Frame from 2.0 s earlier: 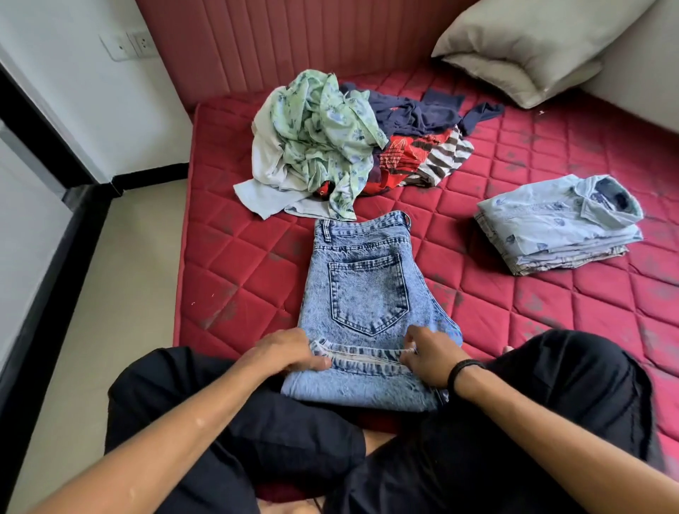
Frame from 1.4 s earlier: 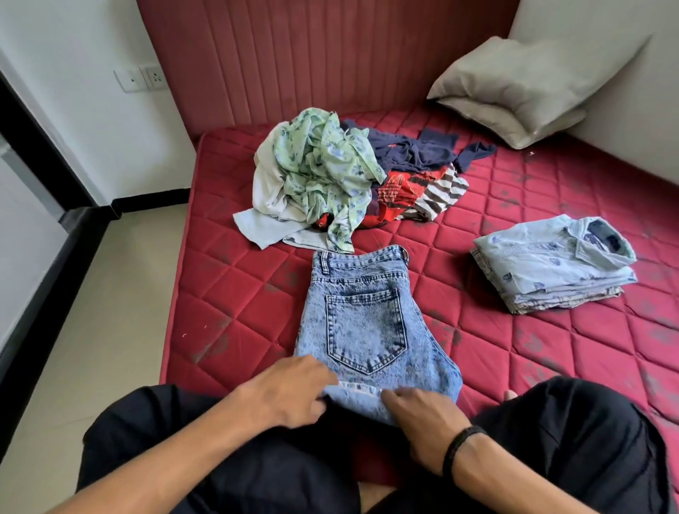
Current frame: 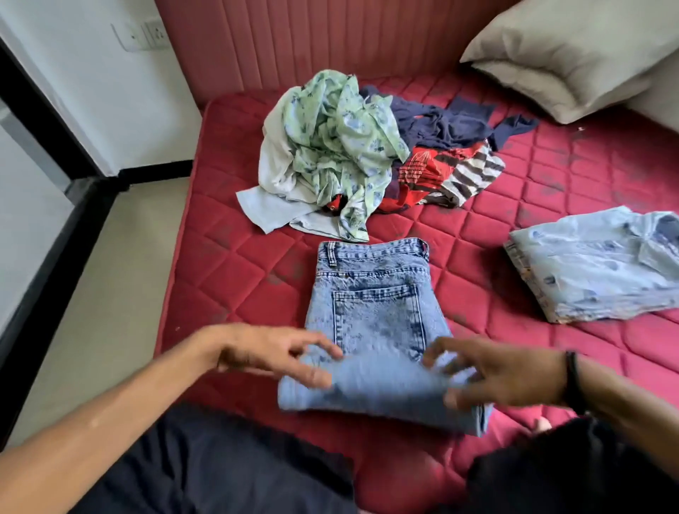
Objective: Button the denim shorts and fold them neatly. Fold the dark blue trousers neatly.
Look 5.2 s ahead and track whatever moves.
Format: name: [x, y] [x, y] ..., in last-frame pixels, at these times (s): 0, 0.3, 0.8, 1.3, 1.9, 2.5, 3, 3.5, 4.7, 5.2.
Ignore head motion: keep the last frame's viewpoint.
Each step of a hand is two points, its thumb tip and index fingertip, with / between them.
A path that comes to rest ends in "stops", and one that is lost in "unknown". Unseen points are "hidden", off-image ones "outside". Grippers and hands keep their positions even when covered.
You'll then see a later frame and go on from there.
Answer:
light blue denim shorts: [380, 339] [380, 384] [379, 288] [370, 294] [501, 284] outside outside outside hidden hidden
dark blue trousers: [440, 124] [440, 124] [440, 124] [440, 124] [440, 124] [440, 124] [440, 124] [440, 124] [388, 132] [398, 217]
green floral garment: [342, 143] [342, 143] [342, 143] [342, 143] [342, 143] [342, 143] [342, 143] [342, 143] [313, 166] [280, 161]
left hand: [331, 386]/[345, 356] [329, 475]/[353, 386] [325, 219]/[317, 210] [343, 237]/[309, 244] [605, 257]/[547, 245] [675, 266]/[670, 278] [625, 339]/[575, 345] [468, 312]/[442, 318] [319, 160]/[305, 147] [279, 179]/[269, 173]
right hand: [443, 407]/[424, 368] [406, 486]/[398, 393] [430, 230]/[433, 194] [407, 247]/[418, 243] [516, 169]/[482, 211] outside outside [596, 365]/[611, 358] [371, 145]/[386, 131] [391, 269]/[402, 283]

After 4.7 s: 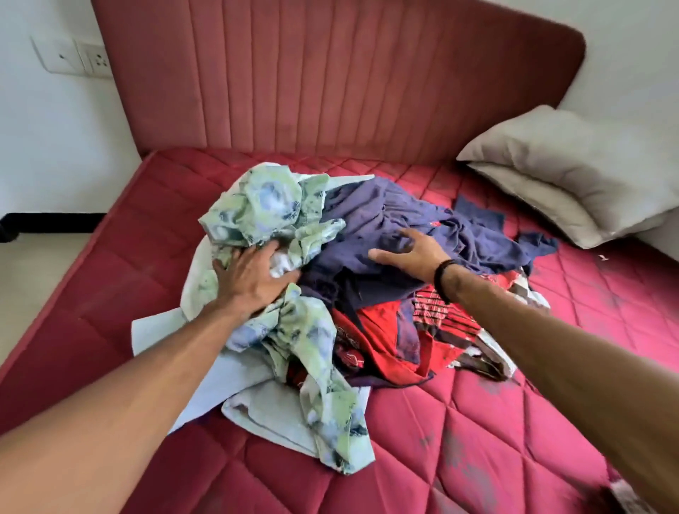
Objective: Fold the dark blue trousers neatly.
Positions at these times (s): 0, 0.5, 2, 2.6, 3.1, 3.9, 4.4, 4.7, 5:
dark blue trousers: [398, 238] [444, 437] hidden hidden hidden hidden hidden hidden hidden
green floral garment: [284, 276] [226, 292] hidden hidden hidden hidden hidden hidden hidden
left hand: [296, 271]/[276, 245] [212, 336]/[197, 316] unknown
right hand: [378, 259]/[398, 239] outside unknown

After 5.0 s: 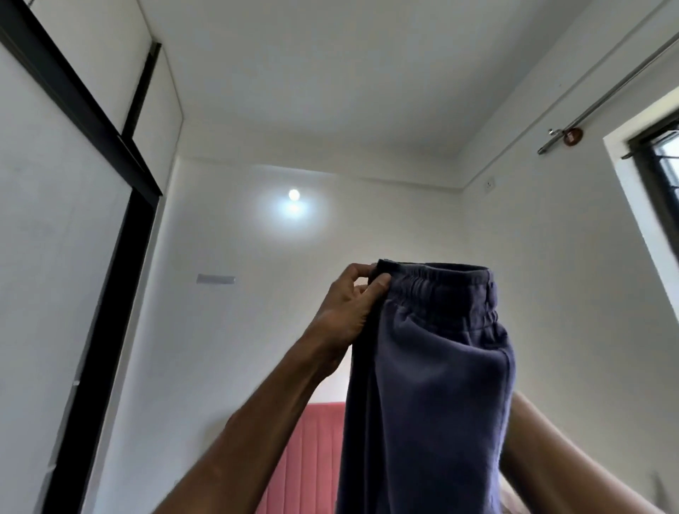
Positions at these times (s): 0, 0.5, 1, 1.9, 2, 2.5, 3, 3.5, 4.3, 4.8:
dark blue trousers: [430, 392] [379, 401] [416, 274] outside outside outside outside outside outside outside
left hand: [387, 277]/[386, 281] [363, 254]/[353, 251] [337, 54]/[323, 50] outside outside outside outside outside outside unknown
right hand: [455, 336]/[457, 315] [435, 308]/[427, 293] [471, 62]/[459, 43] outside outside outside outside outside outside unknown

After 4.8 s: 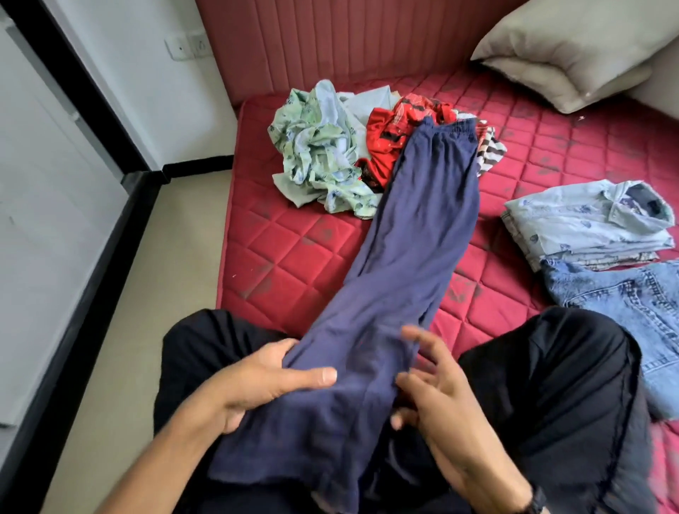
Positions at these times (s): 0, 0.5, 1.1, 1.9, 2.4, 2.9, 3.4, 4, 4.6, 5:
dark blue trousers: [387, 297] [380, 310] [385, 307] [400, 269] [416, 233] [422, 218] [424, 206] [395, 274] [395, 278] [391, 292]
left hand: [336, 378]/[328, 361] [355, 297]/[348, 299] [346, 288]/[341, 290] [325, 319]/[343, 331] [378, 280]/[374, 269] [411, 177]/[392, 168] [366, 282]/[390, 259] [329, 365]/[336, 359] [393, 229]/[395, 216] [406, 229]/[412, 197]
right hand: [398, 387]/[392, 339] [376, 288]/[373, 296] [358, 256]/[362, 258] [350, 340]/[340, 340] [408, 283]/[420, 269] [442, 178]/[472, 174] [429, 303]/[421, 266] [377, 382]/[371, 370] [413, 239]/[418, 233] [422, 217]/[428, 199]

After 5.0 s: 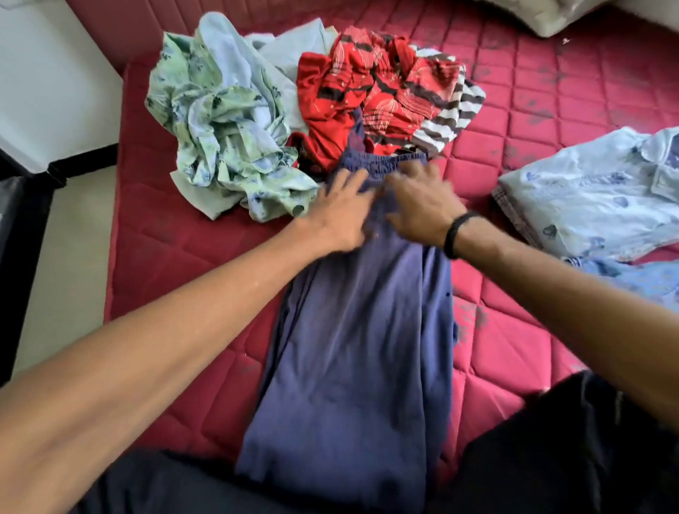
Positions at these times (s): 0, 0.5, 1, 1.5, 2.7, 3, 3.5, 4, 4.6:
dark blue trousers: [361, 334] [367, 304] [367, 295] [390, 227] [391, 218] [467, 189] outside [678, 325] [671, 298]
left hand: [369, 237]/[371, 188] [285, 507]/[317, 431] [274, 482]/[321, 442] [321, 153]/[308, 172] [404, 177]/[391, 162] [578, 59]/[580, 92] outside [633, 295]/[605, 285] [521, 303]/[514, 285]
right hand: [389, 220]/[395, 190] outside/[325, 422] outside/[368, 499] [439, 153]/[439, 151] [418, 123]/[394, 182] [580, 133]/[560, 138] outside outside [654, 370]/[644, 336]

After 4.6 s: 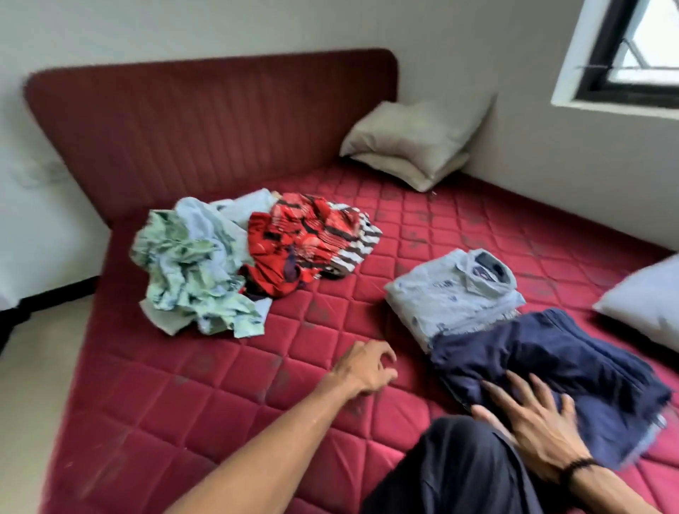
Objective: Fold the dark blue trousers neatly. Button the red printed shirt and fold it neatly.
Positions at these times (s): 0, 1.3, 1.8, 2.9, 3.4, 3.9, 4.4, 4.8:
red printed shirt: [297, 238] [297, 238] [293, 241] [263, 287] [276, 246] [247, 243] [240, 160] [197, 205]
left hand: [394, 375]/[393, 363] [205, 311]/[186, 310] [201, 309]/[186, 307] [272, 399]/[256, 351] [242, 251]/[211, 184] [157, 53]/[153, 45] outside outside
right hand: [477, 412]/[485, 392] [247, 253]/[240, 241] [263, 273]/[264, 271] [252, 415]/[254, 389] [169, 115]/[151, 81] [231, 196]/[270, 167] outside outside

